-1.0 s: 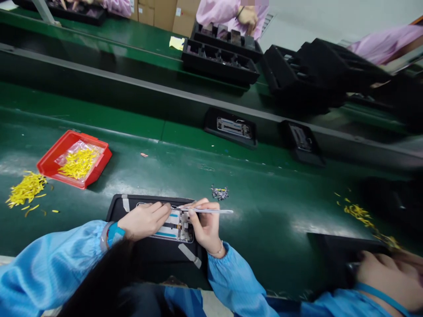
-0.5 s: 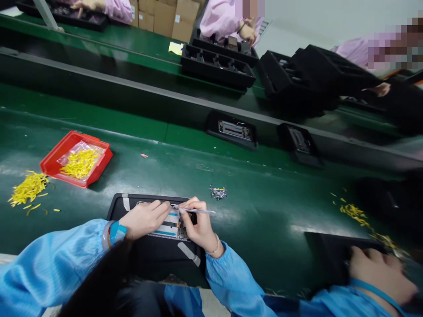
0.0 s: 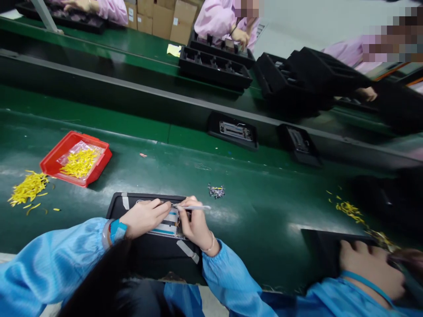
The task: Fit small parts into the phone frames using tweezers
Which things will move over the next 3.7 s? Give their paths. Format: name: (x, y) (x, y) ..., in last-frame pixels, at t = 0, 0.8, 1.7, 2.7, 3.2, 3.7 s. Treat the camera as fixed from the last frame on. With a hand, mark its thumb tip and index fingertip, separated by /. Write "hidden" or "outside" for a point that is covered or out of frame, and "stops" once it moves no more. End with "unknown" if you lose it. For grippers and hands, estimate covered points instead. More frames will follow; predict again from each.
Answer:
silver tweezers: (194, 208) (222, 199) (199, 230) (213, 231) (201, 211) (199, 217)
left hand: (159, 211)/(168, 210) (154, 208)/(168, 205) (148, 212)/(166, 206) (151, 213)/(169, 209) (151, 210)/(166, 208) (153, 209)/(166, 207)
right hand: (183, 207)/(182, 208) (210, 198)/(214, 196) (195, 229)/(197, 235) (206, 226)/(209, 232) (187, 216)/(185, 216) (182, 213)/(184, 215)

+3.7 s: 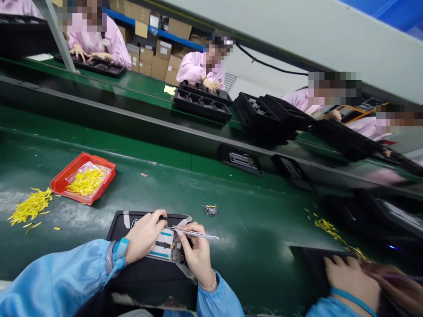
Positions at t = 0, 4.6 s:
silver tweezers: (196, 234) (178, 262)
left hand: (152, 228)/(164, 227) (105, 226)/(103, 217)
right hand: (181, 231)/(182, 232) (181, 240)/(180, 238)

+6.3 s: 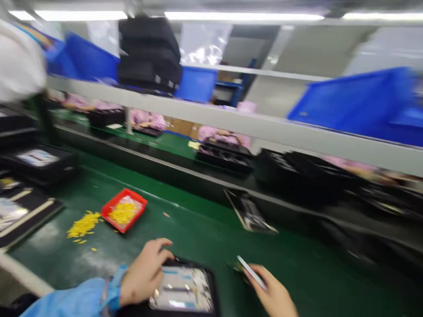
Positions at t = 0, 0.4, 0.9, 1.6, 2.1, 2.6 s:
silver tweezers: (259, 276) (269, 279) (251, 275) (249, 270) (215, 253) (179, 244)
black foam tray: (177, 292) (175, 304) (176, 302) stops
left hand: (156, 275)/(174, 265) (164, 262)/(176, 263) (184, 264)/(194, 272) (187, 256)/(196, 262) (193, 256)/(194, 259) (159, 236)/(160, 240)

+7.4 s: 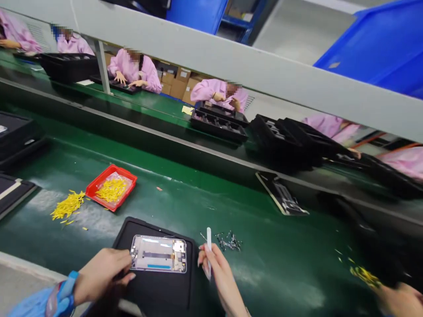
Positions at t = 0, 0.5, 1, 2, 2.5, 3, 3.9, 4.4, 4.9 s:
silver tweezers: (209, 249) (192, 227) (193, 235) (193, 233) (194, 234) (194, 234) (192, 235) stops
left hand: (132, 271)/(127, 276) (158, 246)/(165, 248) (159, 241)/(170, 245) (162, 239)/(170, 241) (162, 237)/(168, 241) (162, 238)/(168, 240) (163, 242)/(168, 245) (163, 244)/(168, 244) (166, 248)/(169, 245)
right hand: (205, 245)/(200, 251) (190, 225)/(187, 226) (184, 239)/(188, 236) (183, 236)/(187, 233) (184, 237)/(188, 234) (184, 236)/(187, 235) (184, 237)/(185, 236) stops

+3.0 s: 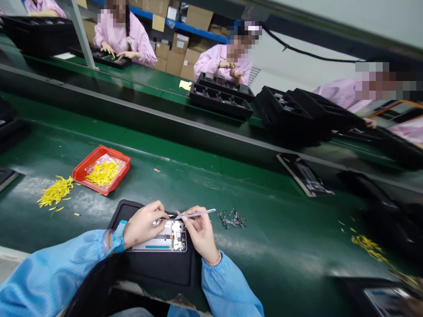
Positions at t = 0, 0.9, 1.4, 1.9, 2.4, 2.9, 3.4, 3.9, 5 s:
silver tweezers: (196, 214) (193, 215) (193, 217) (192, 217) (199, 216) (194, 216) (198, 222) (192, 225) (184, 225)
left hand: (162, 220)/(169, 222) (163, 224)/(169, 226) (162, 225)/(168, 225) (166, 230)/(169, 227) (167, 232)/(169, 225) (165, 232)/(168, 227) (162, 229)/(164, 231) (161, 224)/(162, 230) (156, 226)/(161, 232)
right hand: (184, 217)/(188, 215) (184, 217)/(186, 217) (184, 217)/(186, 218) (182, 219)/(185, 218) (187, 219)/(192, 212) (183, 219)/(187, 213) (186, 224)/(192, 221) (181, 226)/(184, 224) (175, 227)/(173, 226)

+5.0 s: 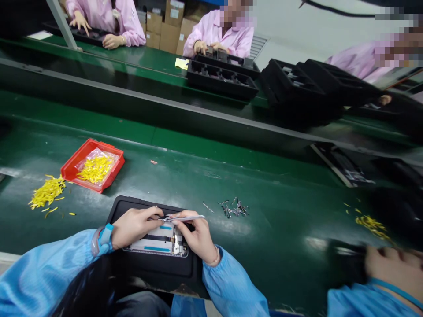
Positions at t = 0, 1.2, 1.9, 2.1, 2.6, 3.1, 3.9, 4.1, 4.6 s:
silver tweezers: (184, 218) (191, 219) (191, 219) (191, 218) (189, 221) (192, 222) (194, 220) (194, 222) (192, 225)
right hand: (175, 220)/(173, 219) (179, 221)/(181, 220) (179, 221)/(180, 220) (179, 221)/(181, 220) (178, 223)/(178, 223) (179, 224)/(180, 224) (183, 221)/(185, 220) (183, 223)/(184, 222) (180, 225)/(180, 225)

